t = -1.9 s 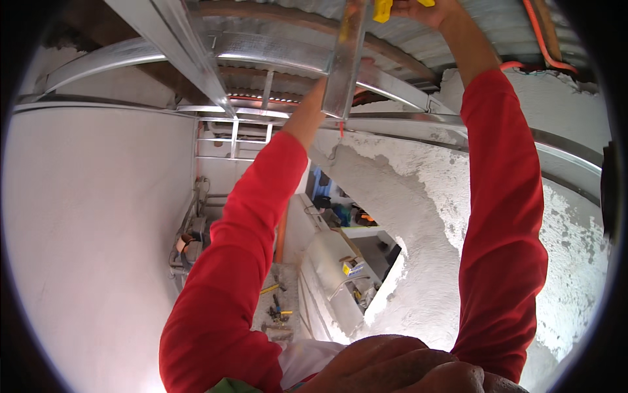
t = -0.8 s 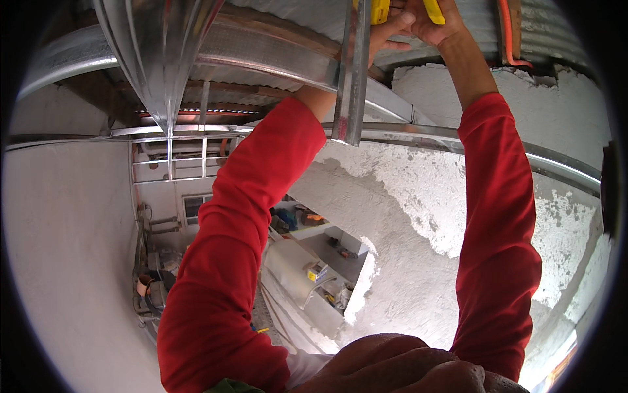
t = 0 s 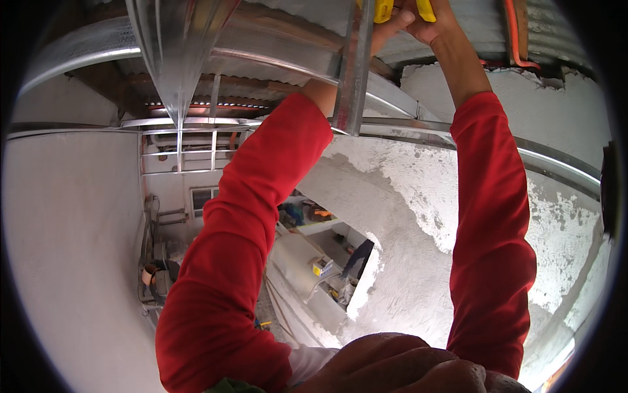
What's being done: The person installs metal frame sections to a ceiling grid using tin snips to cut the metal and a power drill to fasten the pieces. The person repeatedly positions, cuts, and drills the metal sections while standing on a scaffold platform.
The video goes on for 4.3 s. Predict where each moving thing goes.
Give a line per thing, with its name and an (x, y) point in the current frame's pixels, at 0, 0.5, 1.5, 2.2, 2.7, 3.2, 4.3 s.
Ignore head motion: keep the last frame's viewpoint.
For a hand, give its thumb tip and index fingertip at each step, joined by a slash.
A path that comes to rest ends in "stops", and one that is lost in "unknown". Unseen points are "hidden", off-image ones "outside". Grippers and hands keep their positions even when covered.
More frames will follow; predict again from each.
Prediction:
black hand riveter with yellow handles: (402, 7) (399, 21) (461, 184) (374, 248) (364, 293) (343, 296) outside
left hand: (421, 19)/(406, 10) (393, 32)/(395, 27) (347, 6)/(381, 28) (347, 9)/(381, 32) (330, 216)/(332, 213) (323, 300)/(313, 299) outside
right hand: outside outside (427, 224)/(416, 204) (357, 274)/(352, 268) (356, 305)/(349, 303) (341, 321)/(335, 320) outside

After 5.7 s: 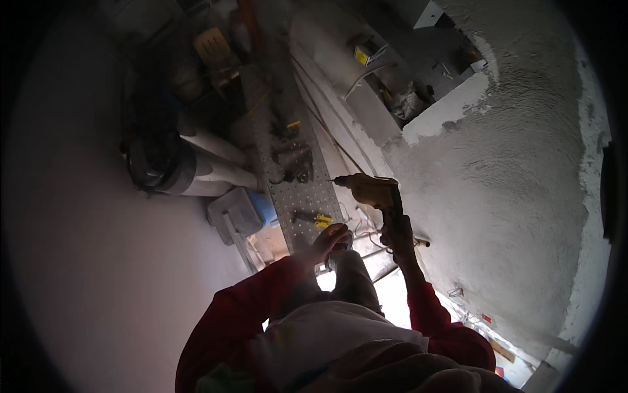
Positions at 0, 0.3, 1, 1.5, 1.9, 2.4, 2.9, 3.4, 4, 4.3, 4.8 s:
yellow-orange power drill: (378, 193) (425, 210) (574, 257) hidden hidden hidden hidden hidden hidden hidden hidden
black power cord: hidden hidden hidden hidden (469, 289) (467, 297) (473, 304) (479, 325) (507, 378) (527, 371) hidden
left hand: (341, 231)/(341, 229) (399, 187)/(409, 165) unknown
right hand: (380, 225)/(388, 220) (394, 254)/(400, 230) (532, 284)/(516, 245) (554, 319)/(557, 281) (559, 361)/(567, 330) unknown

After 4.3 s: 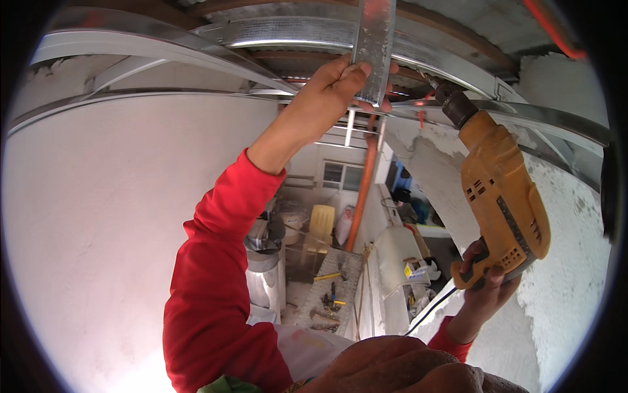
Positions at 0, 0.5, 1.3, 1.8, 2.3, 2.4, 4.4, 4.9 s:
yellow-orange power drill: (500, 195) (560, 148) (539, 70) (547, 57) (537, 16) outside (451, 363) (467, 360)
black power cord: (430, 310) (428, 354) (381, 375) (387, 378) outside (365, 385) (380, 371) (391, 365)
left hand: (369, 66)/(392, 67) (364, 63)/(396, 71) (376, 70)/(367, 48) (381, 76)/(370, 45) (232, 16)/outside (211, 23)/(248, 19) unknown
right hand: (497, 272)/(497, 233) (571, 291)/(572, 230) (602, 253)/(595, 203) unknown

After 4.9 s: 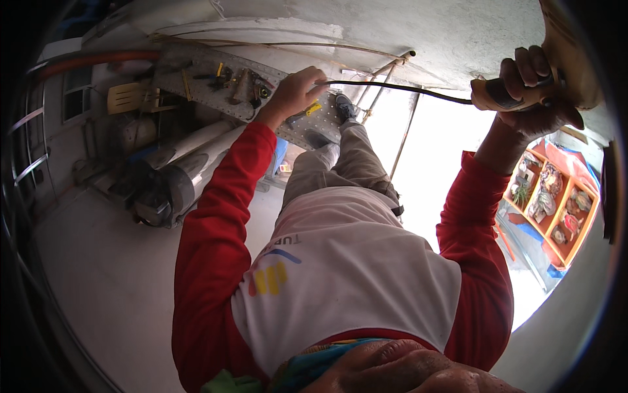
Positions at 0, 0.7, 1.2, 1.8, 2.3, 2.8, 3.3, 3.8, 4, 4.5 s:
yellow-orange power drill: (564, 59) (387, 60) (306, 85) (282, 104) stops
black power cord: (392, 86) (340, 170) (293, 143) (337, 155) (304, 130) (311, 127) (308, 127) (316, 93) (316, 94) (323, 82)
left hand: (326, 89)/(323, 83) (280, 149)/(282, 154) (311, 167)/(320, 169) (328, 152)/(336, 155) (268, 127)/(275, 126) (319, 104)/(319, 104) (300, 126)/(305, 119) (311, 90)/(310, 97) (311, 79)/(314, 81) (309, 88)/(313, 89)
right hand: (585, 136)/(544, 63) (405, 75)/(392, 77) (307, 82)/(310, 88) (291, 101)/(294, 103) (331, 108)/(334, 107) (310, 148)/(308, 144) (317, 94)/(320, 99) (323, 97)/(320, 98) (333, 115)/(329, 118) (383, 71)/(386, 64)

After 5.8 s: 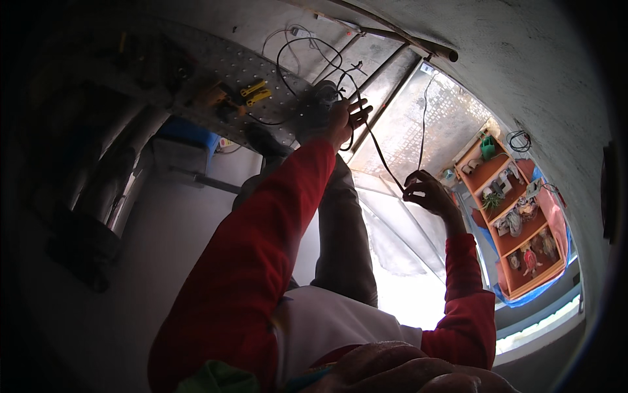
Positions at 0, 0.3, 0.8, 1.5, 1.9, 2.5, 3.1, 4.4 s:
black power cord: (358, 108) (336, 125) (298, 155) (232, 263) (248, 238) (201, 277) (186, 280) (174, 300)
left hand: (346, 100)/(351, 99) (335, 129)/(342, 129) (283, 224)/(298, 216) (239, 285)/(256, 290) (258, 338)/(279, 330) (232, 356)/(253, 350) (172, 313)/(186, 300) (169, 358)/(171, 345)
right hand: (409, 197)/(411, 195) (414, 183)/(413, 179) (322, 165)/(314, 168) (367, 216)/(356, 203) (257, 158)/(256, 158) (236, 224)/(222, 193) (249, 287)/(246, 275) (283, 266)/(284, 246)

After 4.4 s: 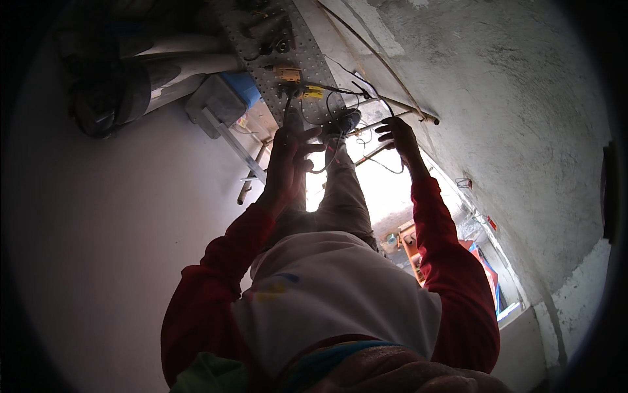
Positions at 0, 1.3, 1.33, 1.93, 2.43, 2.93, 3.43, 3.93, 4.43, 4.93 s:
black power cord: (334, 108) (332, 138) (331, 138) (307, 123) (293, 137) (292, 143) (284, 156) (281, 120) (288, 145) (292, 150)
left hand: (295, 136)/(300, 131) (323, 185)/(327, 170) (316, 184)/(321, 168) (281, 179)/(290, 172) (260, 193)/(268, 184) (266, 183)/(269, 183) (277, 144)/(281, 142) (272, 168)/(275, 158) (286, 182)/(288, 172) (288, 160)/(288, 152)
right hand: (390, 122)/(382, 123) (346, 104)/(346, 107) (346, 103)/(346, 106) (320, 107)/(315, 106) (297, 120)/(306, 107) (299, 140)/(302, 123) (312, 209)/(294, 192) (290, 121)/(285, 121) (287, 119)/(281, 118) (289, 137)/(285, 136)

